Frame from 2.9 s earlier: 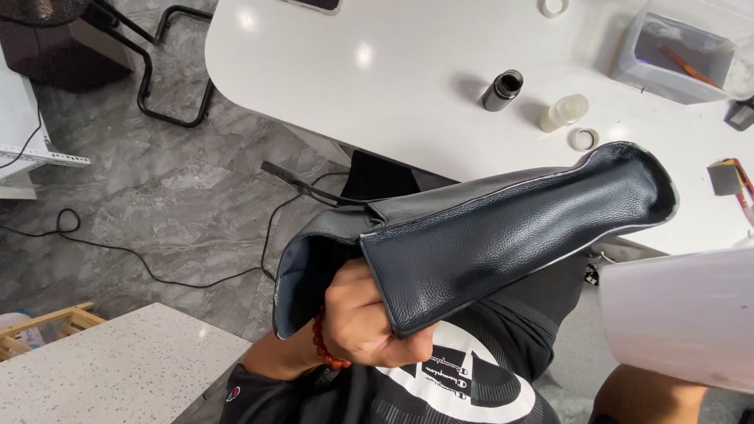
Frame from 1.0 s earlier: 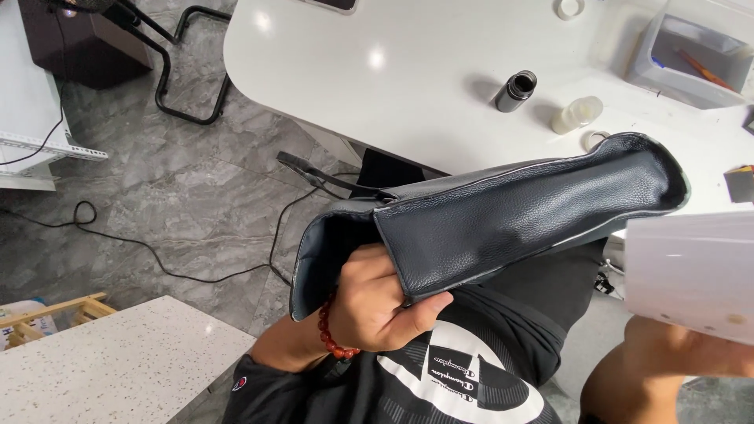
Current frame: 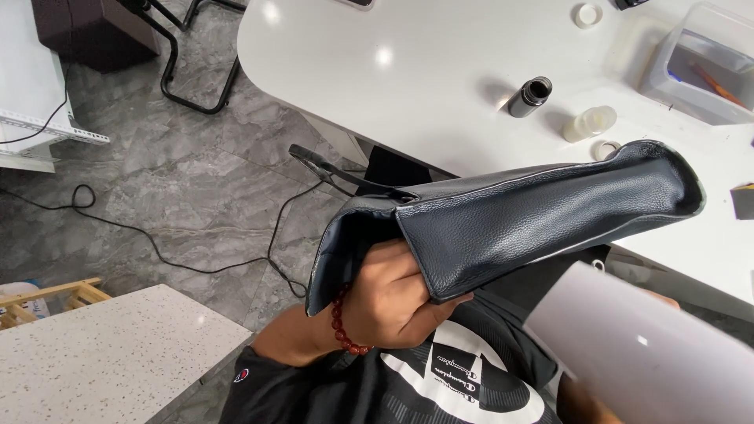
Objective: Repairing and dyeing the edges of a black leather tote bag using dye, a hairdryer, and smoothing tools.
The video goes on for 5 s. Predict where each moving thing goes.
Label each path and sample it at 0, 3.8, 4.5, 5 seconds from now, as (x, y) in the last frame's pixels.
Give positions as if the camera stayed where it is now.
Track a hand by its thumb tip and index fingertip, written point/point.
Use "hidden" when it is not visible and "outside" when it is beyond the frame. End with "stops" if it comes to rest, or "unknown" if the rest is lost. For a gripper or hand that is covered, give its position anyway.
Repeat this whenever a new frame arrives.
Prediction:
black leather tote bag: (507, 226) (467, 212) (400, 227) (456, 205)
pink and white hairdryer: (648, 347) (607, 266) (542, 253) (609, 326)
left hand: (468, 298)/(462, 276) (446, 293)/(464, 277) (450, 288)/(460, 285) (444, 287)/(447, 282)
right hand: (697, 349)/(708, 330) (607, 224)/(656, 214) (556, 220)/(620, 183) unknown

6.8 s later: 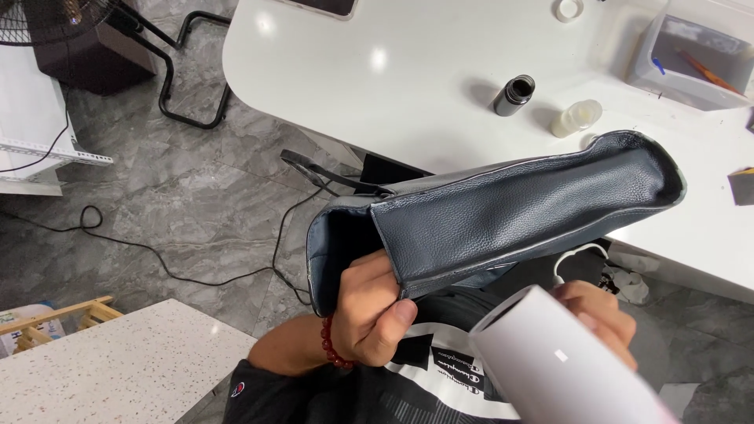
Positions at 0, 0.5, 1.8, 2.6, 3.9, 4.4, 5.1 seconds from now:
black leather tote bag: (495, 218) (498, 219) (491, 229) (493, 200) (486, 239) (491, 243) (498, 246)
pink and white hairdryer: (565, 365) (592, 353) (616, 367) (640, 304) (532, 133) (539, 131) (571, 139)
left hand: (407, 306)/(420, 290) (413, 309)/(423, 290) (425, 311)/(423, 295) (379, 315)/(398, 309) (411, 301)/(419, 285) (394, 318)/(409, 306) (298, 312)/(404, 208)
right hand: (525, 327)/(575, 314) (585, 408)/(625, 395) (591, 338)/(592, 325) (701, 305)/outside (569, 190)/(588, 110) (568, 185)/(592, 108) (562, 195)/(576, 120)

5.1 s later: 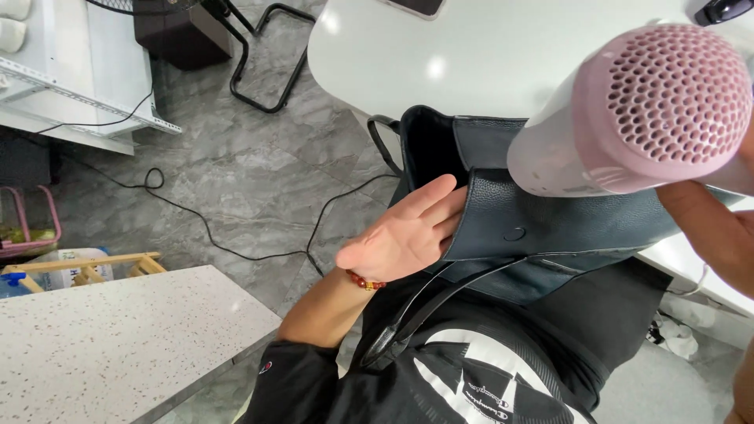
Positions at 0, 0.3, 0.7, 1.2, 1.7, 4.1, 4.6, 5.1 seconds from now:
black leather tote bag: (542, 224) (544, 216) (545, 205) (546, 206) (505, 224) (502, 200) (514, 206) (528, 209)
pink and white hairdryer: (636, 118) (612, 110) (595, 61) (607, 69) (619, 137) hidden hidden (696, 391)
left hand: (336, 257)/(451, 179) (336, 277)/(446, 188) (383, 299)/(450, 205) (426, 256)/(449, 149) (442, 210)/(421, 184) (439, 270)/(421, 275) stops
right hand: (618, 177)/(646, 97) (633, 166)/(670, 91) (640, 117)/(682, 32) (653, 129)/(712, 81) (607, 158)/(675, 103) unknown

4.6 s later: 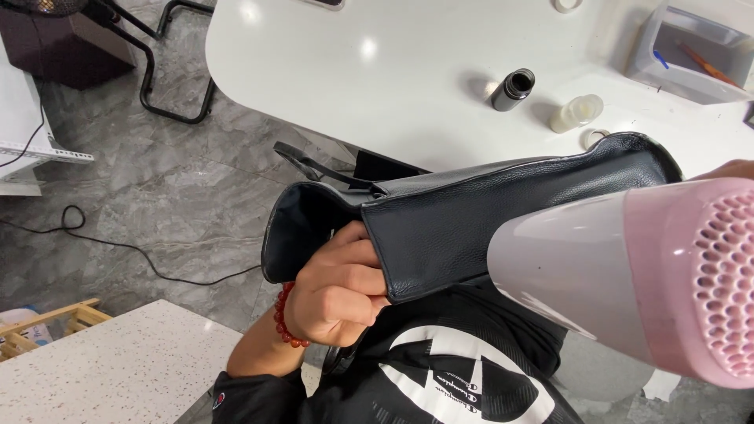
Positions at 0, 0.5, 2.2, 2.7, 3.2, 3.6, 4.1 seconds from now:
black leather tote bag: (459, 218) (474, 221) hidden hidden (503, 235) (475, 226) (481, 227)
pink and white hairdryer: hidden (655, 347) (712, 168) (698, 162) stops
crumpled white tissue: hidden hidden outside outside (699, 269) (496, 297) (479, 333)

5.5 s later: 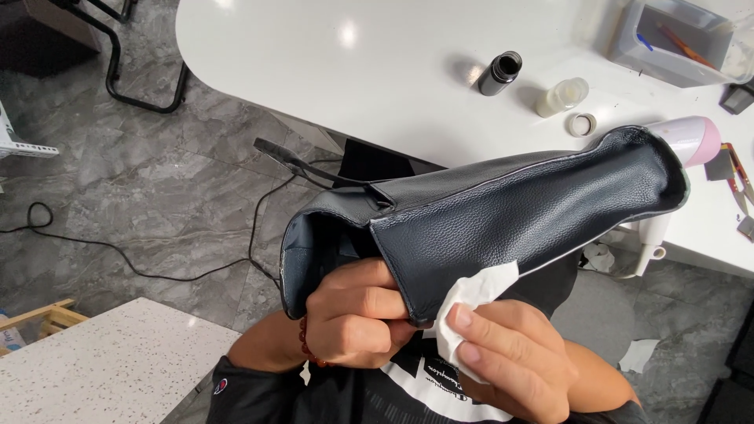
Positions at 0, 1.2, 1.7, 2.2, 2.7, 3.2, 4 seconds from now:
black leather tote bag: (485, 226) (490, 215) (488, 212) (492, 212) (492, 203) (498, 202) (487, 210)
crumpled white tissue: (469, 309) (541, 310) (500, 266) (464, 298) (492, 266) (478, 273) (514, 249)
left hand: (420, 308)/(385, 329) (423, 311)/(378, 320) (420, 315)/(371, 324) (430, 311)/(382, 319) (428, 303)/(384, 323) (438, 302)/(390, 318) (418, 310)/(373, 325)
right hand: (453, 332)/(480, 332) (522, 345)/(562, 334) (486, 287)/(494, 285) (455, 319)/(471, 299) (475, 302)/(494, 288) (467, 303)/(485, 291) (497, 284)/(515, 272)

